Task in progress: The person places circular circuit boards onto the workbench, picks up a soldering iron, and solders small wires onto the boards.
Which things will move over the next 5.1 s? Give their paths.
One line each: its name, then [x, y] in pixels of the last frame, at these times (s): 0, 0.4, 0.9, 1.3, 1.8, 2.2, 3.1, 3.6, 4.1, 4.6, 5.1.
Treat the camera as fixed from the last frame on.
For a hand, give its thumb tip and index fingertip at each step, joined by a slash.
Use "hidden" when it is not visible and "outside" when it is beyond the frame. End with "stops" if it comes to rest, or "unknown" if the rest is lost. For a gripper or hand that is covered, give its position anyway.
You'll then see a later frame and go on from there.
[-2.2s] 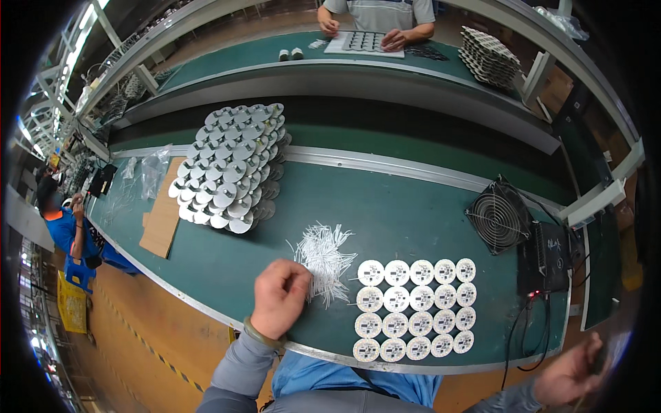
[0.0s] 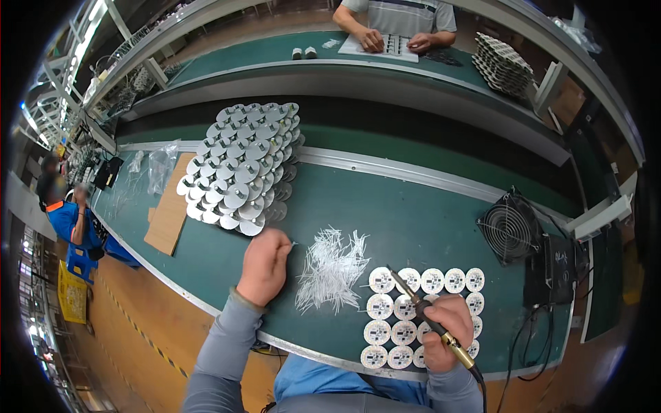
soldering iron with brass-colored handle: [432, 320] [404, 321] [405, 322] [401, 325] [435, 346] [427, 375] [415, 374] [427, 364] [421, 365] [422, 367] [426, 360]
short white wire: [293, 244] [371, 323] [374, 324] [376, 323] [370, 330] stops
left hand: [290, 251]/[290, 250] [360, 324]/[358, 323] [365, 324]/[364, 322] [368, 328]/[367, 325] [361, 334]/[360, 332] stops
right hand: [417, 341]/[425, 309] [381, 329]/[385, 312] [382, 331]/[385, 311] [378, 331]/[381, 314] [408, 358]/[419, 337] [403, 389]/[418, 362] [404, 374]/[405, 363] [417, 369]/[419, 358] [412, 369]/[413, 358] [412, 367]/[412, 358] [419, 367]/[421, 355]

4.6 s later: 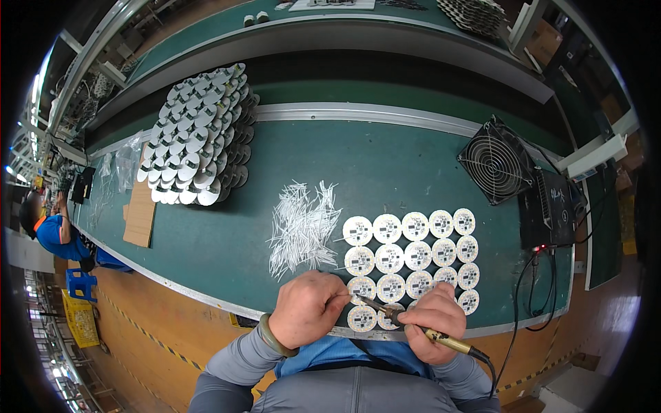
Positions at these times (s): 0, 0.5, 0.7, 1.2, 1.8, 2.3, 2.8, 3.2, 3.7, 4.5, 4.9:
soldering iron with brass-colored handle: [415, 327] [418, 319] [421, 317] [422, 315] [421, 311] [422, 299] [424, 299] [431, 299] [391, 298] [422, 332] [415, 358]
short white wire: hidden hidden hidden hidden hidden [272, 240] [262, 225] [303, 266] [364, 316] [353, 326] [357, 329]
left hand: [341, 300]/[340, 298] [342, 299]/[340, 297] [342, 299]/[340, 298] [285, 269]/[286, 270] [269, 240]/[268, 238] [265, 238]/[262, 239] [259, 227]/[260, 232] [299, 259]/[297, 266] [351, 316]/[349, 315] [342, 324]/[342, 323] [344, 324]/[345, 324]
right hand: [405, 328]/[403, 318] [413, 327]/[411, 313] [413, 326]/[412, 312] [414, 330]/[418, 310] [414, 324]/[418, 304] [414, 309]/[417, 289] [419, 312]/[419, 289] [425, 322]/[423, 287] [369, 320]/[372, 302] [402, 347]/[412, 325] [397, 368]/[406, 350]

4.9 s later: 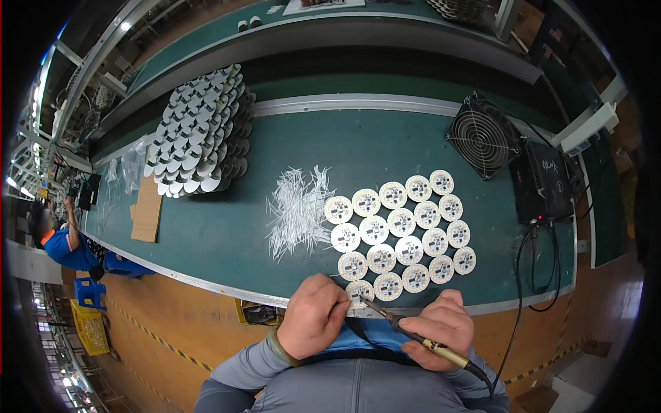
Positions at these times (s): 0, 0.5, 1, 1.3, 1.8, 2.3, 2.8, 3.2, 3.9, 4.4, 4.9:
soldering iron with brass-colored handle: [413, 332] [407, 331] [408, 325] [415, 316] [424, 312] [422, 271] [434, 264] [426, 264] [383, 254] [394, 265] [434, 313]
short white wire: [352, 301] [351, 301] [352, 301] [352, 300] [352, 300] [332, 284] stops
short white wire: hidden hidden hidden hidden hidden hidden hidden [287, 235] [343, 277] [362, 287] [367, 281]
left hand: [342, 304]/[343, 303] [342, 303]/[341, 301] [343, 304]/[342, 302] [342, 303]/[341, 303] [343, 304]/[343, 302] [326, 294]/[326, 292] [299, 244]/[297, 243] [288, 237]/[284, 237] [332, 279]/[332, 275] [350, 292]/[353, 290] [354, 286]/[359, 281]
right hand: [396, 345]/[403, 324] [395, 343]/[397, 324] [401, 334]/[398, 323] [410, 324]/[406, 314] [413, 325]/[417, 309] [404, 305]/[404, 281] [415, 292]/[417, 269] [398, 293]/[405, 267] [352, 290]/[360, 265] [374, 293]/[369, 271] [412, 328]/[424, 299]

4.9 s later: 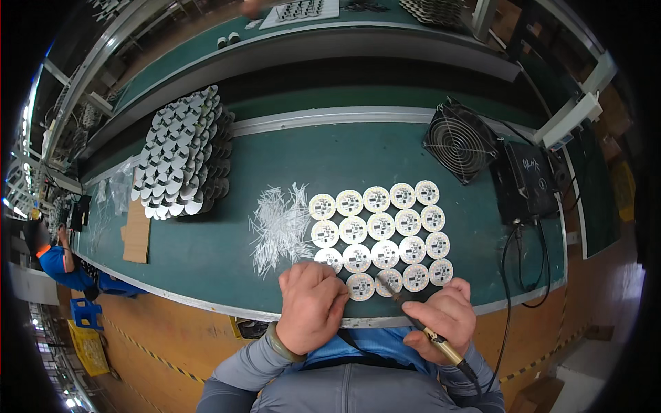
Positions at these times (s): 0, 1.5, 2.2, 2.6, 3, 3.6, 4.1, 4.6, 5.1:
soldering iron with brass-colored handle: [417, 320] [412, 318] [419, 310] [417, 307] [413, 307] [398, 292] [378, 286] [413, 296] [402, 300]
short white wire: hidden hidden hidden hidden [271, 269] [321, 293] [355, 305] [348, 265] [349, 264]
right hand: [396, 335]/[407, 307] [396, 333]/[404, 311] [410, 334]/[414, 304] [413, 331]/[415, 300] [405, 331]/[409, 299] [377, 316]/[380, 294] [360, 307]/[361, 294] [392, 314]/[406, 283] [384, 317]/[396, 290]

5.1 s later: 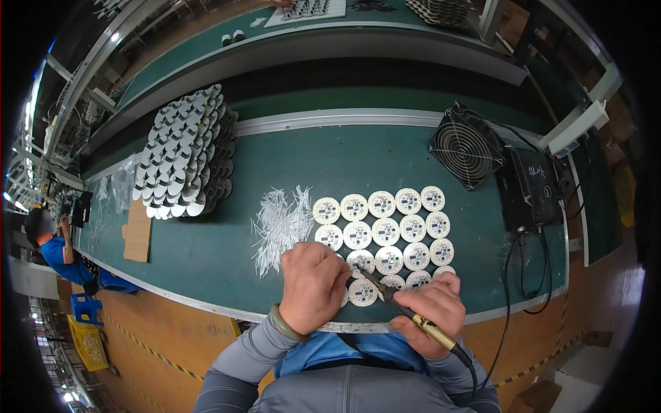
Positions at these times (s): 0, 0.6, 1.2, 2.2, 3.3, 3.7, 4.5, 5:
soldering iron with brass-colored handle: [405, 307] [403, 307] [414, 302] [410, 298] [411, 300] [409, 300] [384, 280] [359, 268]
short white wire: hidden hidden hidden hidden hidden [280, 266] [273, 259] [321, 283]
left hand: [343, 274]/[344, 270] [342, 275]/[345, 270] [344, 275]/[345, 270] [262, 278]/[259, 280] [268, 269]/[266, 270] [273, 271]/[271, 271] [268, 258]/[272, 263] [308, 280]/[312, 281]
right hand: [386, 323]/[399, 296] [389, 315]/[396, 298] [404, 313]/[410, 296] [396, 317]/[407, 291] [398, 317]/[408, 292] [395, 317]/[406, 292] [356, 304]/[362, 290] [331, 296]/[337, 271]

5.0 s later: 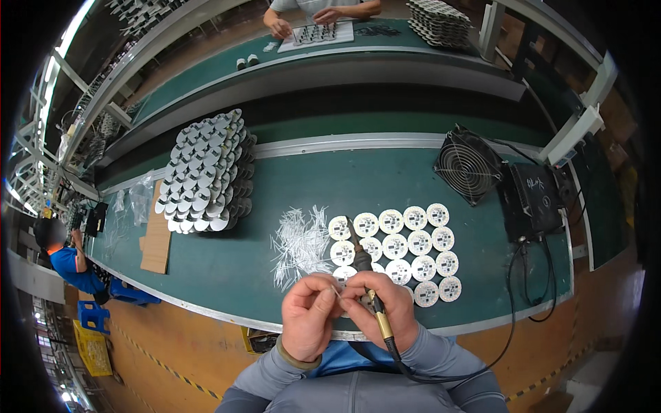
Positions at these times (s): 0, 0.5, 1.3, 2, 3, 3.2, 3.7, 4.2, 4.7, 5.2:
soldering iron with brass-colored handle: [370, 278] [380, 283] [414, 273] [413, 284] [409, 284] [410, 284] [419, 280] stops
short white wire: [336, 292] [357, 299] [360, 277] [362, 256] [362, 256] [364, 257] [363, 257] hidden hidden hidden
left hand: [324, 289]/[327, 290] [347, 304]/[351, 301] [347, 282]/[349, 279] [354, 263]/[355, 258] [355, 264]/[356, 257] [355, 263]/[356, 257] [355, 263]/[356, 257] [275, 256]/[277, 257] [274, 273]/[272, 273] [278, 269]/[275, 269]
right hand: [344, 304]/[350, 280] [366, 306]/[359, 285] [394, 288]/[396, 274] [397, 292]/[406, 275] [399, 291]/[403, 277] [402, 290]/[404, 276] [406, 284]/[412, 271] stops

